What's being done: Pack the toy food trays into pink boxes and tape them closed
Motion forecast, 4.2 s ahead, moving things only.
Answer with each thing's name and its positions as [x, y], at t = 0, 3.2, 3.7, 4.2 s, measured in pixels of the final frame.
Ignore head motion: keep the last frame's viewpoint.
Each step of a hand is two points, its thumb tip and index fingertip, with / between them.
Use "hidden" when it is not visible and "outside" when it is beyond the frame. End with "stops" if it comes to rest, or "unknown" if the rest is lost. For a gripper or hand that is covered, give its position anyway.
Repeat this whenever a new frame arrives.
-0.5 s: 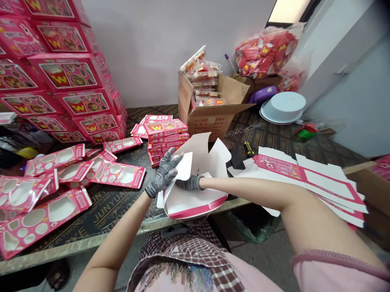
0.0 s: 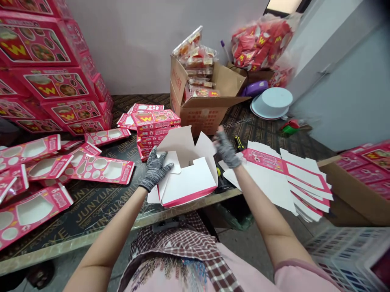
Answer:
large pink display box with lid: [185, 173] [181, 166] [186, 167] [189, 165]
left hand: [170, 164]/[166, 154] [190, 193]/[189, 185] [191, 195]/[190, 184] [190, 201]/[192, 192]
right hand: [202, 146]/[205, 129] [210, 158]/[206, 161] unknown

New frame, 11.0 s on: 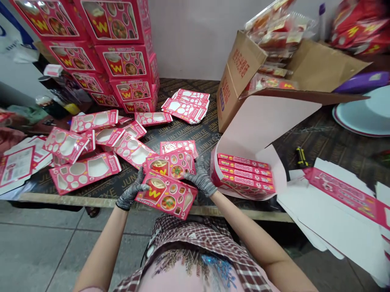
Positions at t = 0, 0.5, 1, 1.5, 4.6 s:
stack of filled pink toy food boxes: [169, 180] [177, 174] [175, 187] [173, 191] [229, 154]
left hand: [150, 185]/[150, 166] [159, 197]/[148, 159] [156, 199]/[148, 165] [154, 198]/[158, 169] [216, 195]/[231, 174]

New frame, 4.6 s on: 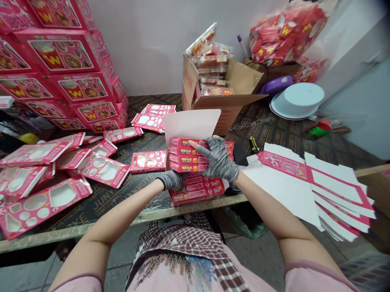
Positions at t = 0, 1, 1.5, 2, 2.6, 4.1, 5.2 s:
large pink display box with lid: [198, 174] [198, 174] [194, 172] [192, 173] [196, 176] [193, 173] [194, 162]
stack of filled pink toy food boxes: [189, 155] [187, 157] [188, 163] [189, 164] hidden hidden hidden
left hand: [185, 193]/[196, 172] [183, 171]/[182, 144] [179, 164]/[179, 159] unknown
right hand: [195, 171]/[189, 142] [186, 172]/[179, 149] [198, 159]/[194, 152] [209, 154]/[202, 154] [208, 156]/[203, 155] [218, 198]/[210, 192] [237, 186]/[238, 188]

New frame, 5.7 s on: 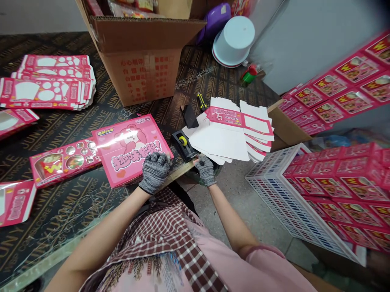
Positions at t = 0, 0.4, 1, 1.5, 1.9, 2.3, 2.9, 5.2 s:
large pink display box with lid: [132, 148] [132, 148] [133, 148] [133, 149] [132, 149] [133, 148] [126, 155] hidden
left hand: [169, 159]/[169, 157] [157, 165]/[162, 161] [161, 167]/[161, 164] [158, 164]/[163, 160] [159, 164]/[163, 160] [158, 164]/[163, 160] [120, 186]/[127, 180] unknown
right hand: [194, 160]/[196, 163] [188, 162]/[184, 163] [168, 162]/[165, 173] [191, 152]/[192, 153] [195, 159]/[195, 161] [197, 159]/[197, 163] [133, 187]/[129, 188] [127, 167]/[126, 158]

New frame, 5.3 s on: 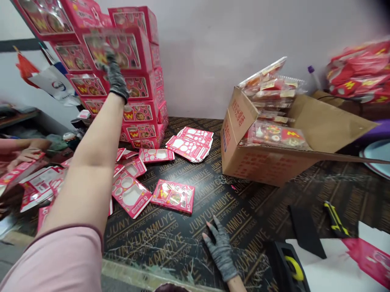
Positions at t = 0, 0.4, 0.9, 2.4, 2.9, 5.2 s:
single filled pink toy food box: [173, 196] [173, 196] [173, 196] [218, 198] [218, 199] [221, 195]
empty pink window box: [157, 155] [157, 155] hidden [189, 171] stops
empty pink window box: [131, 193] [131, 193] [131, 193] [131, 193] [131, 193] [195, 215]
left hand: [141, 55]/[139, 75] [153, 81]/[138, 64] unknown
right hand: [205, 231]/[206, 222] [204, 232]/[203, 221] [204, 230]/[203, 221] [226, 219]/[230, 211] [225, 219]/[229, 211] [265, 142]/[278, 142]

